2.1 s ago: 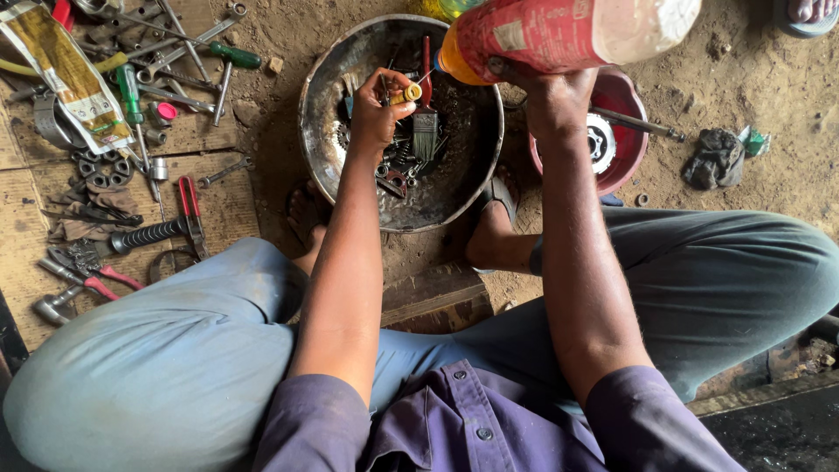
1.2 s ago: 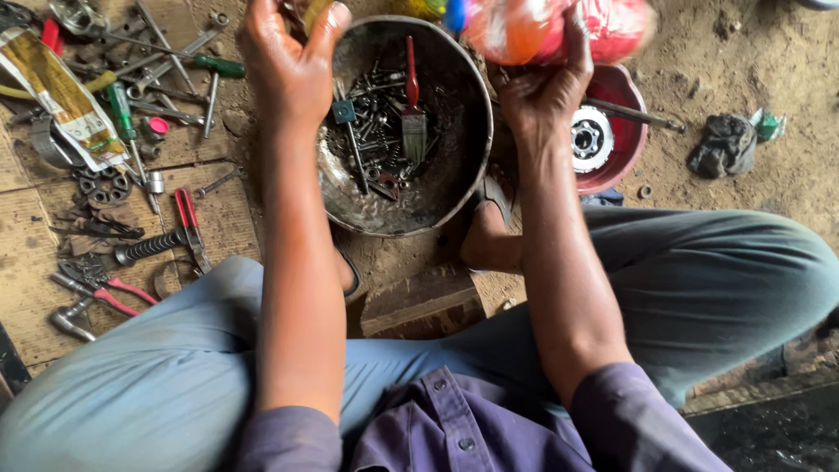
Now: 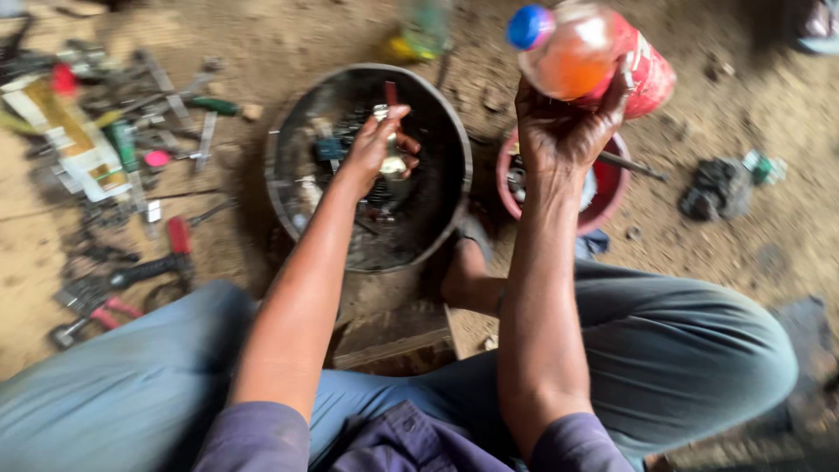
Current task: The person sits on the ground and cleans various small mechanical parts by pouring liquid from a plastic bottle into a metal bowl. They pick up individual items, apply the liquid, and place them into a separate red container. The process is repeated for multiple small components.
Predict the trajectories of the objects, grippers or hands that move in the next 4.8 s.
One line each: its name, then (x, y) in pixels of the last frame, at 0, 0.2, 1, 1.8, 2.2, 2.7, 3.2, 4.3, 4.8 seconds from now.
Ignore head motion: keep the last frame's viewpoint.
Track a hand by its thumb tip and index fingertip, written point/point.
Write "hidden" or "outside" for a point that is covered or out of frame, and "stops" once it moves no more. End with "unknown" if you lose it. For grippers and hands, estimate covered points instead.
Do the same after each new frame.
plastic bottle with red label and orange liquid: (593, 55) (537, 72) (439, 91) (466, 80) (482, 78) (495, 77) (508, 93) (508, 90) (514, 88)
bent metal bracket with brass-coloured sleeve: (388, 147) (345, 153) hidden hidden (356, 125) (345, 113) (336, 101) (348, 89) (340, 107)
left hand: (393, 117)/(403, 119) (338, 127)/(354, 130) (358, 119)/(366, 155) (367, 115)/(373, 129) (340, 107)/(356, 96) (354, 116)/(364, 122) (363, 109)/(361, 114) (354, 100)/(371, 104) (363, 109)/(356, 93)
right hand: (627, 68)/(591, 41) (504, 85)/(525, 62) (389, 139)/(413, 106) (413, 125)/(458, 84) (425, 118)/(476, 78) (440, 114)/(498, 73) (477, 104)/(502, 79) (499, 97)/(499, 91) (507, 95)/(502, 80)

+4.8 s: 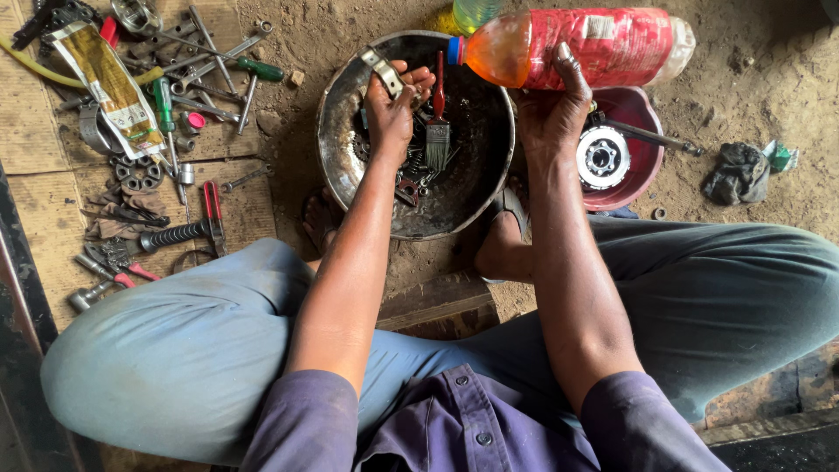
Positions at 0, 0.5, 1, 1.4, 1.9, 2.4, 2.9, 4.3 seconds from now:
plastic bottle with red label and orange liquid: (572, 49) (571, 48) (584, 46) (583, 47) (582, 45) (559, 42) (559, 62) (557, 34)
bent metal bracket with brass-coloured sleeve: (389, 76) (412, 77) (403, 79) (399, 79) (399, 76) (395, 86) (420, 78) hidden
left hand: (412, 78)/(405, 63) (420, 81)/(396, 59) (408, 77)/(412, 68) (413, 79)/(409, 61) (426, 87)/(419, 64) (413, 87)/(415, 69) (431, 88)/(442, 115) (422, 79)/(419, 105)
right hand: (566, 55)/(558, 43) (576, 53)/(564, 40) (605, 53)/(580, 28) (602, 50)/(577, 25) (555, 58)/(567, 42) (514, 68)/(571, 31) (558, 64)/(555, 56) (514, 68)/(565, 35)

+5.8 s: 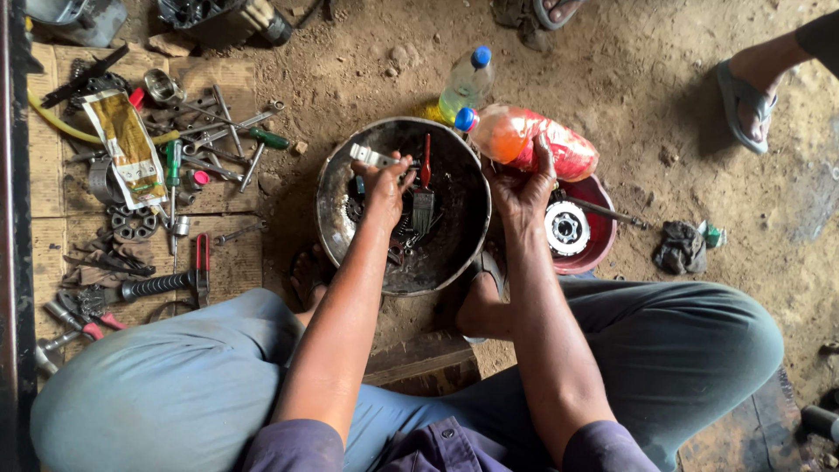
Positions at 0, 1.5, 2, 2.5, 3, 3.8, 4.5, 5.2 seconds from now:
plastic bottle with red label and orange liquid: (528, 140) (521, 144) (512, 135) (524, 142) (574, 141) (542, 119) (570, 109) (593, 174)
bent metal bracket with brass-coloured sleeve: (378, 160) (413, 173) (410, 165) (393, 154) (376, 185) (569, 258) (602, 259) (637, 260)
left hand: (405, 161)/(365, 150) (405, 157)/(415, 158) (405, 156)/(408, 146) (384, 149)/(382, 139) (370, 168)/(368, 165) (561, 256)/(565, 253) (590, 247)/(596, 240) (372, 219)/(371, 188)
right hand: (540, 141)/(517, 129) (514, 146)/(520, 138) (486, 148)/(519, 128) (542, 146)/(523, 137) (603, 146)/(572, 126) (579, 129)/(542, 112) (609, 127)/(569, 103) (634, 176)/(592, 160)

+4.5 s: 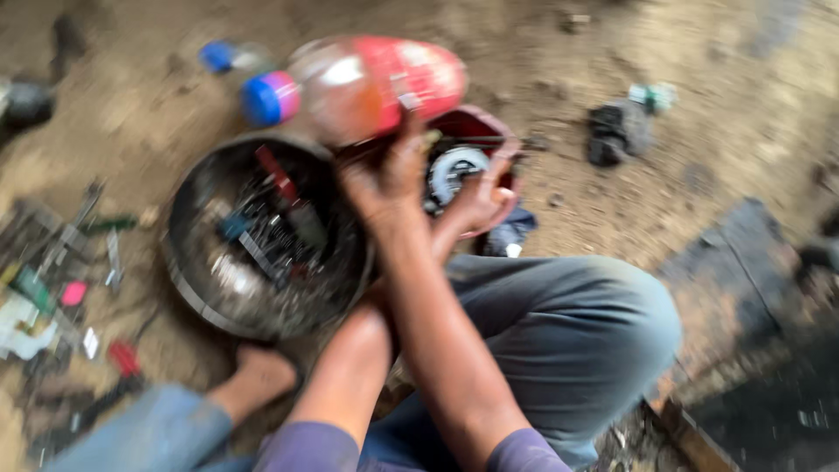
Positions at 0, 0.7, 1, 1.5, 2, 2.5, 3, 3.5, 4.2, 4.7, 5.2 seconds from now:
plastic bottle with red label and orange liquid: (361, 89) (451, 135) (441, 150) (403, 149) (359, 140) (356, 146) (347, 162) (273, 187) (300, 177) (337, 176) (350, 176)
bent metal bracket with brass-coloured sleeve: (492, 228) (527, 219) hidden hidden hidden hidden hidden hidden hidden hidden hidden
small round metal gear with holes: hidden hidden hidden (260, 253) (233, 242) (244, 240) (237, 244) (253, 245) (263, 227) (240, 227) (235, 228)
left hand: (481, 214)/(486, 204) (264, 253)/(248, 221) (250, 233)/(242, 222) (238, 243)/(238, 238) (233, 247)/(229, 229) (222, 235)/(235, 222) (236, 237)/(228, 225) (244, 229)/(252, 235) (258, 226)/(244, 207) (254, 224)/(230, 215) (251, 226)/(231, 213)
right hand: (408, 101)/(366, 76) (491, 125)/(446, 117) (475, 141)/(430, 128) (444, 137)/(385, 132) (392, 124)/(340, 124) (391, 129)/(342, 129) (333, 168)/(337, 148) (245, 230)/(264, 181) (275, 211)/(309, 163) (313, 191)/(342, 161) (332, 183)/(338, 169)

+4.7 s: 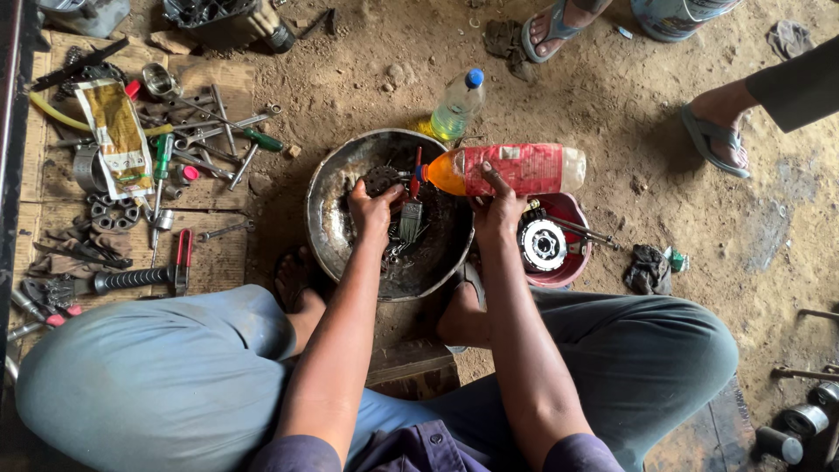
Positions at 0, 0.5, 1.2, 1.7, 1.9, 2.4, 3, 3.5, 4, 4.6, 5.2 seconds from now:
plastic bottle with red label and orange liquid: (503, 170) (501, 178) (502, 157) (500, 166) (491, 179) (495, 177) (499, 173) (497, 149) (506, 152) (510, 153) (515, 158)
left hand: (400, 184)/(377, 171) (401, 183)/(383, 169) (409, 182)/(401, 174) (402, 195)/(392, 157) (397, 178)/(394, 153) (403, 180)/(395, 174) (389, 175)/(381, 169) (373, 175)/(389, 165) (395, 174)/(395, 182) (384, 175)/(374, 163) (386, 164)/(391, 179)
right hand: (487, 172)/(506, 164) (490, 176)/(490, 171) (475, 170)/(508, 152) (483, 173)/(507, 168) (491, 174)/(484, 170) (505, 174)/(490, 170) (496, 172)/(492, 166) (466, 171)/(497, 147) (482, 169)/(514, 152) (486, 169)/(517, 151) (493, 166)/(515, 152)

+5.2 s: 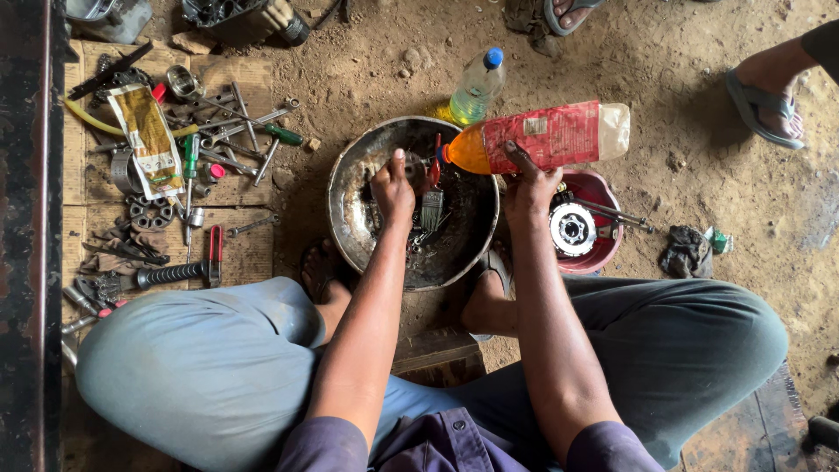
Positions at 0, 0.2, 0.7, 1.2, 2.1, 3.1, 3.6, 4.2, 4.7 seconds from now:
plastic bottle with red label and orange liquid: (535, 139) (538, 140) (539, 139) (535, 149) (532, 133) (508, 135) (557, 135) (501, 169) (519, 161)
left hand: (403, 152)/(409, 168) (411, 160)/(403, 151) (414, 159)/(401, 149) (384, 150)/(393, 134) (423, 167)/(414, 164) (470, 204)/(471, 193) (507, 229)/(513, 221) (363, 252)/(345, 242) (368, 242)/(373, 237)
right hand: (511, 148)/(534, 133) (515, 149)/(539, 134) (516, 145)/(539, 134) (534, 148)/(529, 142) (509, 146)/(532, 131) (536, 138)/(505, 132) (590, 144)/(554, 135) (522, 160)/(490, 164) (546, 157)/(506, 161)

